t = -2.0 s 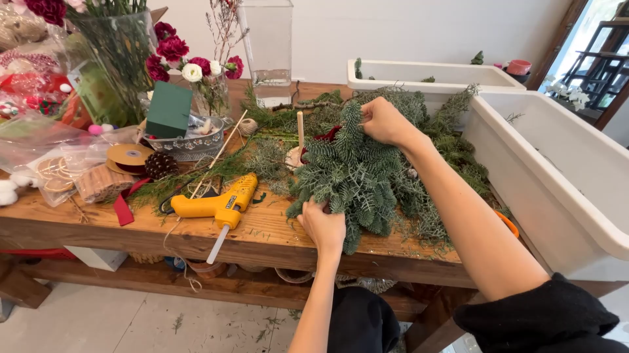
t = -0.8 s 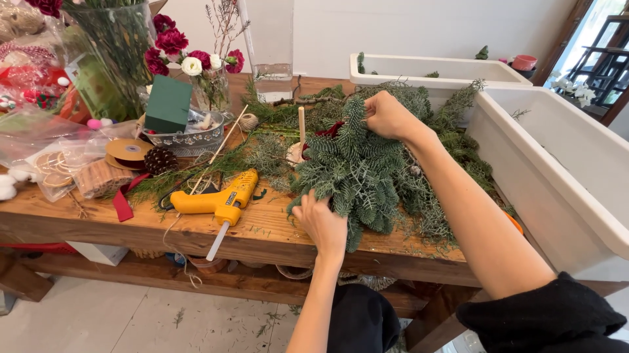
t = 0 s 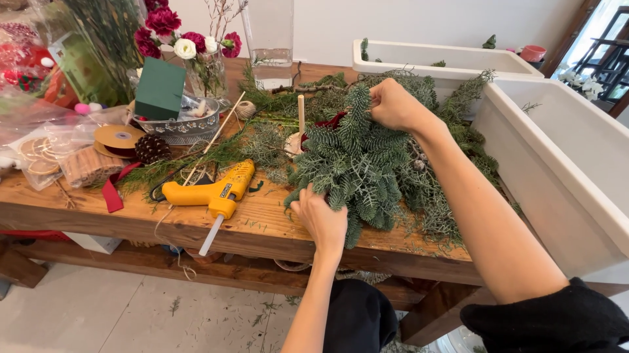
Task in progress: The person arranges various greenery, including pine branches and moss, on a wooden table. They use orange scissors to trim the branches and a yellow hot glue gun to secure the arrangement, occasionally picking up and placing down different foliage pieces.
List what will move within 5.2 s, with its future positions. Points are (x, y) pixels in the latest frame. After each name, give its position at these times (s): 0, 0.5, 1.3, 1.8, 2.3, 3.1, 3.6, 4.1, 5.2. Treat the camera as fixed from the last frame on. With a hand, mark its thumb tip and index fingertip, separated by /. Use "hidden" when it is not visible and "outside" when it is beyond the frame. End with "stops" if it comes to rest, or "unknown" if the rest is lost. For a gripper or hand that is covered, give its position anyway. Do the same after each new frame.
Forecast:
small fir tree arrangement: (354, 165) (353, 166) (352, 168) (350, 169) (346, 173) (341, 156) (343, 166) (326, 171) (326, 171)
orange-handled scissors: (523, 225) (523, 225) (523, 225) (523, 225) (523, 225) (523, 225) (523, 225) (523, 225) (533, 214)
bushy blue-green cypress branch: (437, 214) (437, 214) (437, 214) (437, 214) (437, 214) (437, 214) (437, 214) (437, 214) (453, 204)
left hand: (341, 211)/(328, 200) (344, 206)/(328, 194) (324, 218)/(301, 200) (292, 192)/(288, 192) (268, 191)/(272, 192) (246, 218)/(250, 217) (261, 223)/(266, 224) (275, 228)/(280, 230) (439, 205)/(436, 197)
right hand: (372, 111)/(364, 110) (382, 108)/(369, 113) (379, 109)/(365, 112) (376, 114)/(366, 116) (382, 111)/(373, 116) (350, 91)/(365, 98) (342, 104)/(361, 115) (336, 112)/(344, 131) (521, 234)/(518, 203)

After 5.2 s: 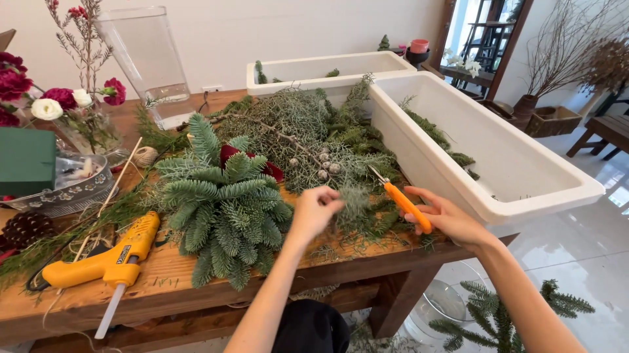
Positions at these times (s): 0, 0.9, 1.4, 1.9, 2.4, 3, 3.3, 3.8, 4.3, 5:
orange-handled scissors: (403, 201) (405, 224) (399, 239) (385, 206) (400, 212) stops
small blue-green cypress sprig: hidden hidden hidden (315, 181) (322, 206) (290, 230) (271, 228) (263, 257) (225, 273) (208, 246)
bushy blue-green cypress branch: (354, 204) (339, 183) (337, 174) (339, 179) (344, 199) stops
left hand: (345, 207)/(342, 200) (314, 180)/(308, 164) (317, 177)/(315, 170) (318, 191)/(318, 185) (326, 208)/(309, 198) (295, 238)/(292, 237) (291, 240)/(279, 251) (273, 267)/(267, 267) (243, 269)/(249, 277) (206, 260)/(191, 241)
right hand: (406, 219)/(404, 190) (408, 240)/(406, 211) (376, 248)/(384, 225) (378, 203)/(383, 192) (345, 221)/(343, 223) (364, 178)/(368, 183) (334, 214)/(321, 199) (352, 179)/(363, 179) (267, 249)/(262, 249) (206, 216)/(210, 219)

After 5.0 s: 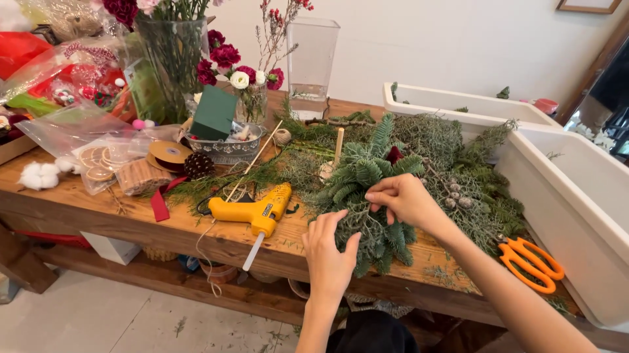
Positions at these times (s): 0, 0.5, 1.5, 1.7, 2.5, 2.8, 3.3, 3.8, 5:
small blue-green cypress sprig: (360, 222) (364, 226) (366, 236) (364, 235) (336, 279) (321, 259) (339, 236) (340, 240) (368, 264)
left hand: (357, 233)/(348, 213) (353, 229)/(348, 216) (346, 238)/(345, 230) (345, 239)/(345, 233) (333, 270)/(333, 265) (319, 252)/(310, 248) (340, 228)/(338, 225) (344, 222)/(337, 222) (367, 241)/(366, 246)
right hand: (367, 196)/(364, 201) (370, 197)/(367, 197) (376, 199)/(372, 195) (376, 199)/(371, 196) (356, 247)/(352, 238) (359, 229)/(353, 226) (364, 225)/(342, 208) (362, 234)/(356, 235) (390, 233)/(376, 227)

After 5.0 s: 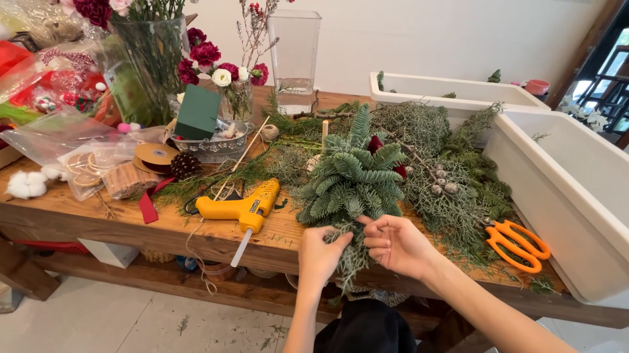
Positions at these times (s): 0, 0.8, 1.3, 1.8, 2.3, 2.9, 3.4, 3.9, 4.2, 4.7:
small blue-green cypress sprig: (351, 257) (352, 241) (353, 238) (354, 241) (355, 243) (358, 242) (352, 240) (352, 237) (352, 236) (360, 233)
left hand: (349, 234)/(349, 239) (348, 211)/(342, 212) (350, 215)/(343, 231) (348, 224)/(342, 224) (347, 220)/(339, 213) (350, 218)/(341, 212) (347, 217)/(341, 218) (344, 207)/(342, 220) (347, 213)/(340, 216) (343, 207)/(347, 221)
right hand: (373, 225)/(359, 220) (378, 225)/(361, 216) (383, 217)/(364, 214) (394, 169)/(388, 175) (366, 142)/(360, 140) (362, 145)/(361, 145) stops

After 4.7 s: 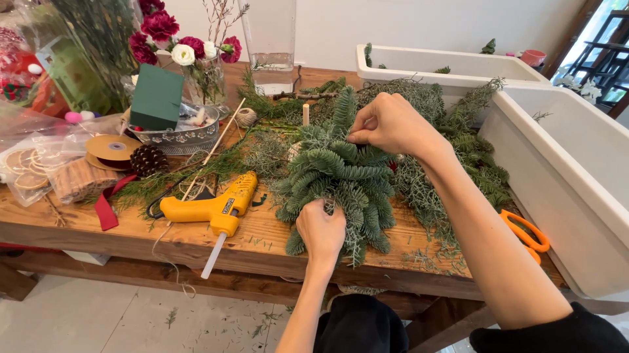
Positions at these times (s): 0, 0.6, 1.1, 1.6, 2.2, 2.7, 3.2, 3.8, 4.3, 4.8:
small blue-green cypress sprig: (349, 235) (336, 228) stops
left hand: (329, 206)/(334, 223) (295, 228)/(300, 218) (321, 226)/(324, 216) (335, 213)/(325, 212) (355, 245)/(352, 249) (287, 267)/(291, 261) (311, 220)/(311, 218) (338, 235)/(332, 212) (318, 206)/(325, 199) (348, 225)/(382, 211)
right hand: (351, 140)/(349, 139) (349, 138)/(351, 137) (349, 138)/(350, 134) (349, 136)/(351, 134) (348, 138)/(351, 138) (421, 194)/(406, 200) (354, 243)/(352, 240) (351, 243)/(368, 220) (354, 231)/(355, 237) (366, 226)/(366, 207)

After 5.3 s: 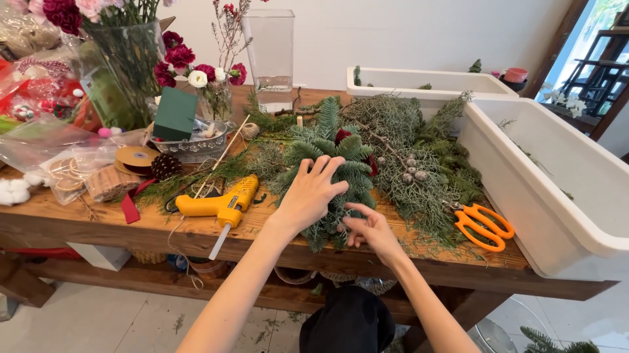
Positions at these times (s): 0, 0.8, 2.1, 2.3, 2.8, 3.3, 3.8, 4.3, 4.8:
orange-handled scissors: (480, 224) (480, 224) (497, 224) (503, 214) (502, 207) (502, 210) (506, 211) (511, 210) (505, 210)
dark green fir sprig: hidden hidden hidden hidden (456, 155) (459, 160) (461, 172) (461, 147) (456, 138)
left hand: (321, 189)/(335, 195) (313, 212)/(313, 205) (429, 238)/(434, 225) (443, 228)/(449, 222) (456, 186)/(461, 177) (455, 175)/(455, 173) (456, 169)/(463, 162) (466, 123)/(461, 133) (458, 141)/(453, 122)
right hand: (345, 221)/(344, 206) (345, 221)/(355, 204) (496, 228)/(501, 211) (502, 222)/(506, 211) (498, 222)/(507, 204) (500, 223)/(507, 206) (506, 224)/(517, 207) (506, 222)/(517, 205) (499, 223)/(512, 205)

